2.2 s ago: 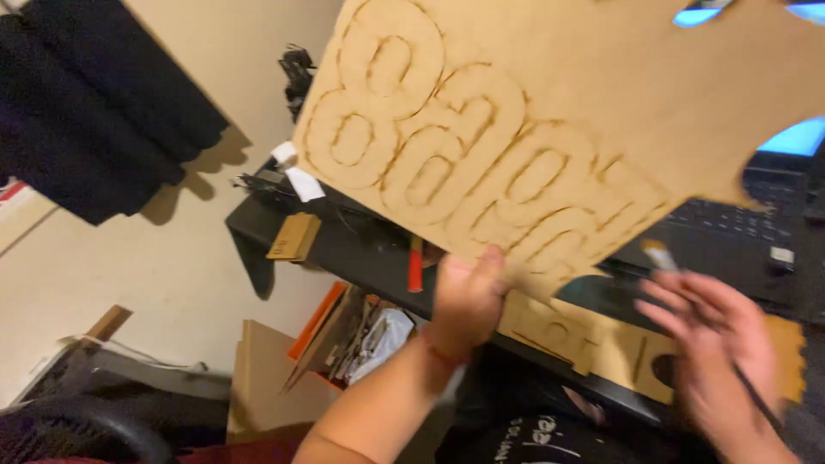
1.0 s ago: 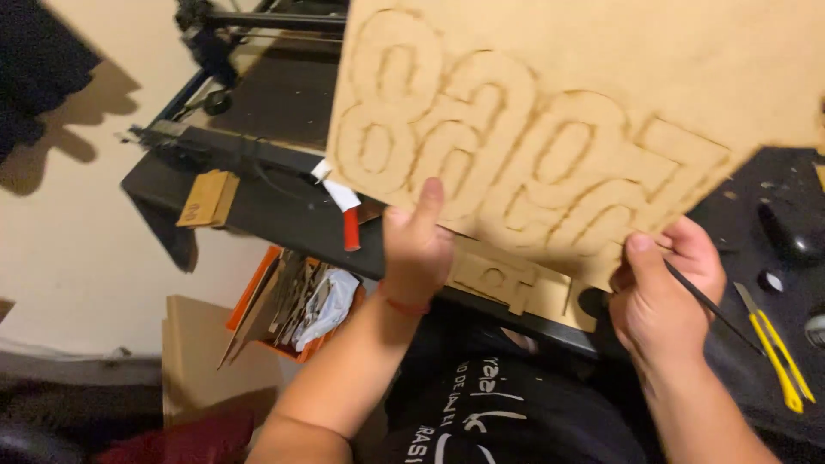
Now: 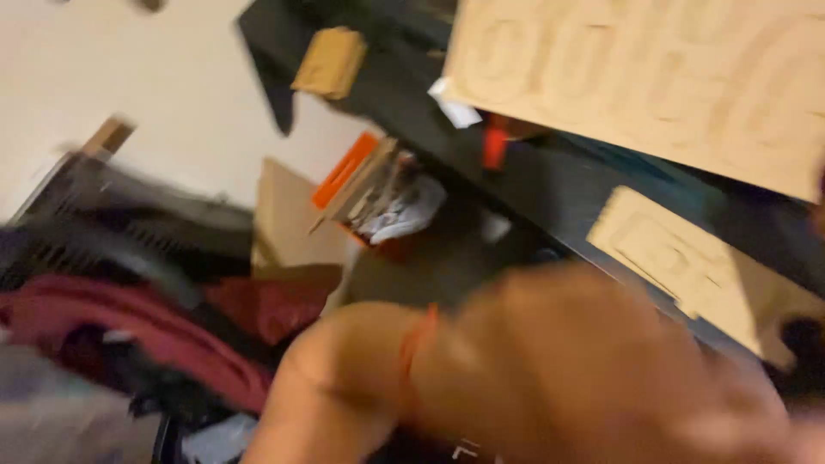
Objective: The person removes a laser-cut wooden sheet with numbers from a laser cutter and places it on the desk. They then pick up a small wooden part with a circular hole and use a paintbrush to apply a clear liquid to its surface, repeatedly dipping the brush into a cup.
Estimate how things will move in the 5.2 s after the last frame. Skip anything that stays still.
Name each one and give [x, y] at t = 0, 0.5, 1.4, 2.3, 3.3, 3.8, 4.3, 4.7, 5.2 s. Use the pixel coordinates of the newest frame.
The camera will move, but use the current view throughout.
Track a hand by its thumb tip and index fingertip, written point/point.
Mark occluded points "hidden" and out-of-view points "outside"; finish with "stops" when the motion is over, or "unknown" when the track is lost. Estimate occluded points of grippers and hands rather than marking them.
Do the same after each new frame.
large laser-cut wooden sheet with numbers: [651, 64] [557, 12] [512, 55] [497, 57] [491, 73] stops
black-handled paintbrush: outside [800, 45] [682, 7] [593, 124] hidden hidden hidden outside outside
small wooden part with a circular hole: [660, 262] [660, 262] [660, 262] [660, 262] [660, 262] [660, 262] [657, 269] outside outside
small white paper strip: [455, 107] [455, 107] [455, 107] [455, 107] [353, 101] hidden hidden hidden hidden
left hand: [654, 303]/[699, 316] [432, 131]/[430, 115] [414, 142]/[403, 124] [386, 174]/[390, 148] [383, 118]/[379, 111] [396, 192]/[388, 180] [622, 289]/[646, 240] [814, 425]/outside outside
right hand: [775, 114]/[787, 104] [688, 53]/[682, 38] [622, 42]/[620, 49] [569, 132]/[564, 118] unknown

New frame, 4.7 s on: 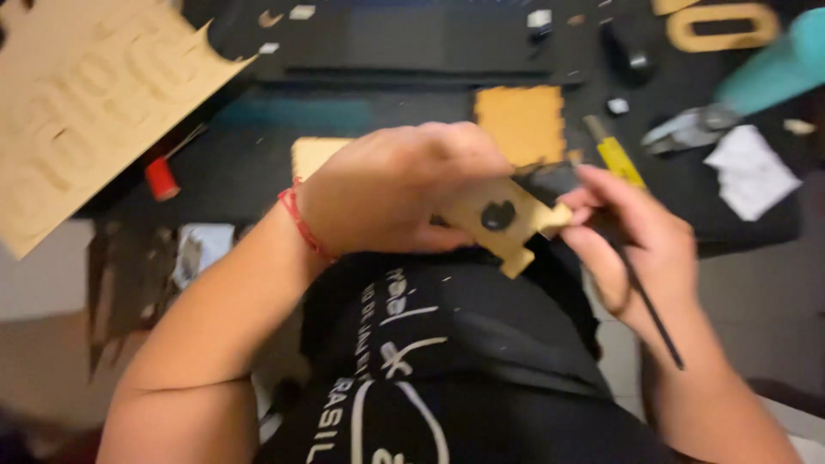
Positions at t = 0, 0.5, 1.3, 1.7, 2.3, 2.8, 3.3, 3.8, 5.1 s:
black-handled paintbrush: [632, 273] [756, 290] outside outside outside [809, 93] [819, 99] outside [799, 214]
small wooden part with a circular hole: [498, 215] [658, 172] [432, 197] [413, 211] [412, 204] [409, 207] [409, 201] [416, 201] [624, 208]
left hand: [460, 238]/[508, 166] [606, 121]/[718, 117] [381, 146]/[461, 135] [371, 167]/[433, 153] [368, 163]/[431, 150] [368, 163]/[430, 152] [369, 156]/[430, 147] [380, 156]/[442, 150] [601, 132]/[676, 156]
right hand: [570, 226]/[579, 174] [711, 206]/[718, 193] outside outside [776, 82]/[797, 96] [758, 92]/[777, 107] [771, 91]/[799, 127] outside outside

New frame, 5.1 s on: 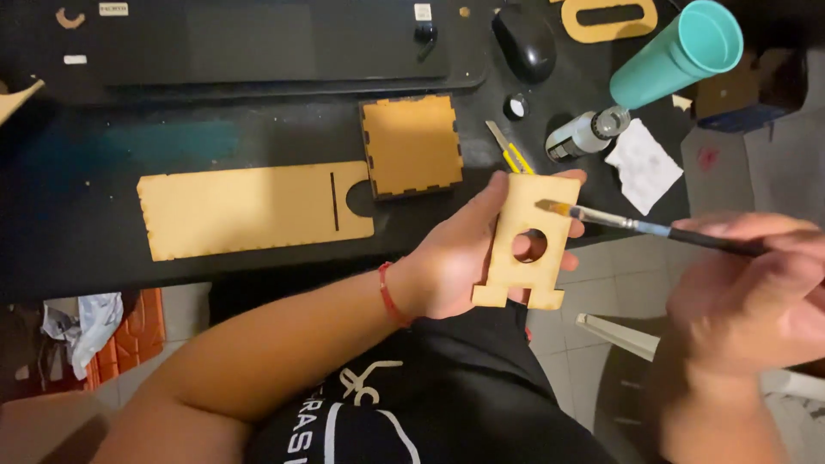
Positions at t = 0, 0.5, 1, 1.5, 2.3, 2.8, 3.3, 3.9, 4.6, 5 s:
black-handled paintbrush: [690, 237] [640, 330] [650, 344] [603, 351] [679, 239] [663, 286] [664, 294] [665, 292] [688, 261] [677, 331]
small wooden part with a circular hole: [530, 240] [517, 254] [532, 257] [527, 245] [522, 246] [519, 247] [519, 255] [514, 249] stops
left hand: [499, 160]/[576, 179] [473, 181]/[574, 188] [489, 233]/[576, 277] [489, 254]/[561, 266] [503, 256]/[537, 288] [486, 253]/[535, 272] [504, 273]/[543, 288] [482, 257]/[529, 279] [484, 261]/[533, 271] [468, 235]/[534, 263]
right hand: [800, 262]/[766, 250] [656, 342]/[687, 366] [674, 328]/[670, 357] [638, 357]/[577, 317] [740, 274]/[706, 262] [725, 305]/[704, 323] [708, 305]/[709, 318] [709, 312]/[664, 273] [726, 283]/[714, 296] [703, 350]/[671, 301]

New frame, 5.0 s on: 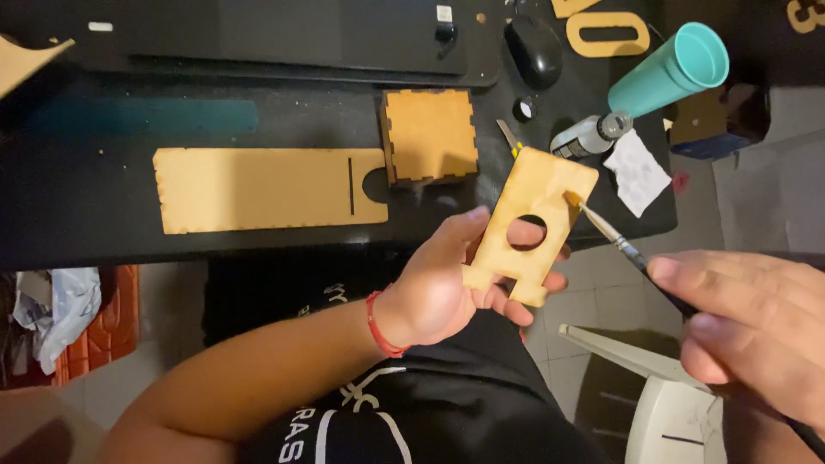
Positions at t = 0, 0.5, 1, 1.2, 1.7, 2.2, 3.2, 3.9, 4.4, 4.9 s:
black-handled paintbrush: [683, 307] [654, 356] [720, 270] [706, 296] [706, 292] [707, 285] [729, 252] [678, 320] [696, 279] [648, 330]
small wooden part with a circular hole: [530, 226] [524, 218] [526, 225] [527, 229] [521, 229] [520, 231] [526, 231] [524, 235] [523, 242] [522, 232]
left hand: [493, 214]/[551, 244] [470, 189]/[529, 234] [484, 199]/[523, 240] [484, 203]/[521, 244] [477, 202]/[526, 231] [477, 207]/[506, 247] [486, 208]/[508, 249] [482, 213]/[504, 243] [482, 217]/[506, 250] [481, 210]/[516, 240]
right hand: [706, 325]/[679, 278] [658, 407]/[654, 363] [784, 318]/[745, 294] [736, 308]/[696, 286] [755, 302]/[762, 309] [729, 305]/[722, 295] [779, 298]/[781, 284] [709, 353]/[695, 340] [708, 295]/[704, 281] [641, 342]/[656, 345]

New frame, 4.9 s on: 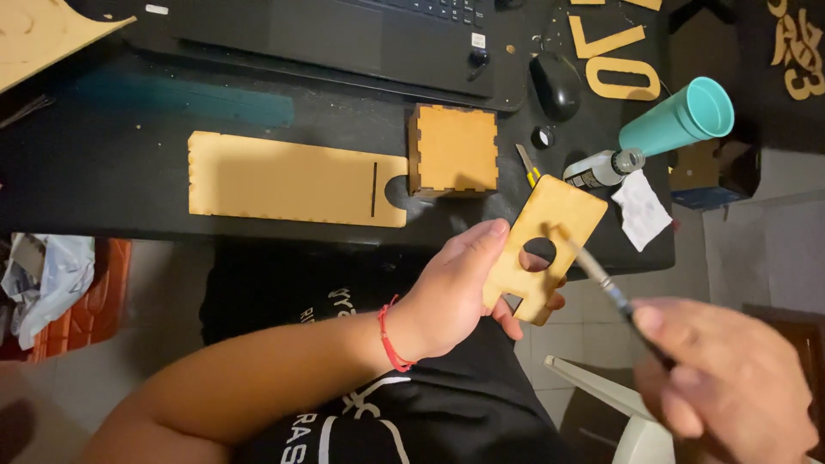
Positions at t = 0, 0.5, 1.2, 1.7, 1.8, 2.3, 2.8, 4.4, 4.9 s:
black-handled paintbrush: [657, 351] [660, 324] [715, 269] [667, 315] [700, 283] [625, 350] [671, 300] [736, 343] [767, 284]
left hand: [506, 223]/[535, 256] [506, 224]/[525, 262] [507, 233]/[521, 267] [502, 230]/[523, 266] [503, 230]/[528, 265] [500, 238]/[513, 270] [501, 233]/[517, 269] [503, 224]/[528, 272] [503, 222]/[519, 261]
right hand: [649, 364]/[667, 364] [674, 351]/[690, 335] [746, 296]/[728, 282] [693, 324]/[658, 300] [724, 307]/[705, 298] [642, 377]/[627, 339] [695, 325]/[663, 303] [765, 365]/[731, 302] [786, 317]/[812, 322]

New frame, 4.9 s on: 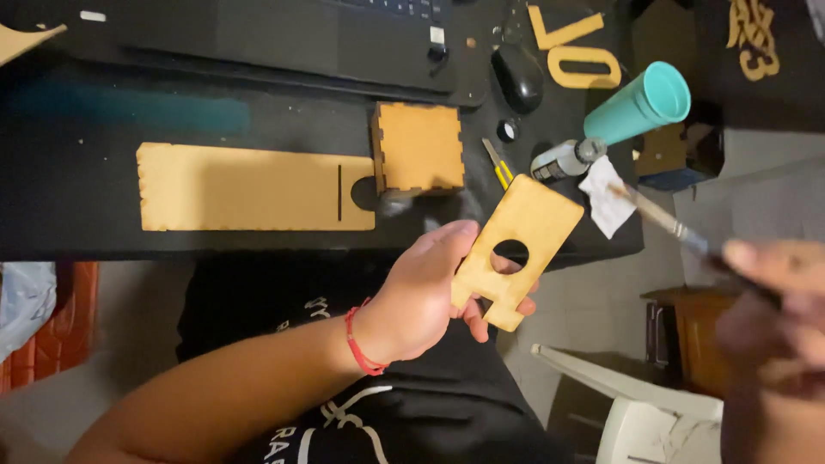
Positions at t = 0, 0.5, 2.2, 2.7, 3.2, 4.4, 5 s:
black-handled paintbrush: [735, 268] [673, 318] hidden [646, 284] [600, 277] [743, 148] [692, 129]
small wooden part with a circular hole: [514, 251] [513, 251] [499, 228] [494, 216] [510, 238] [451, 240] [446, 222]
left hand: [476, 221]/[495, 259] [473, 223]/[489, 257] [443, 203]/[489, 243] [440, 202]/[524, 213] [465, 219]/[552, 224] [392, 152]/[479, 172] [379, 140]/[467, 153]
right hand: [754, 300]/[778, 303] [698, 318]/[697, 303] unknown

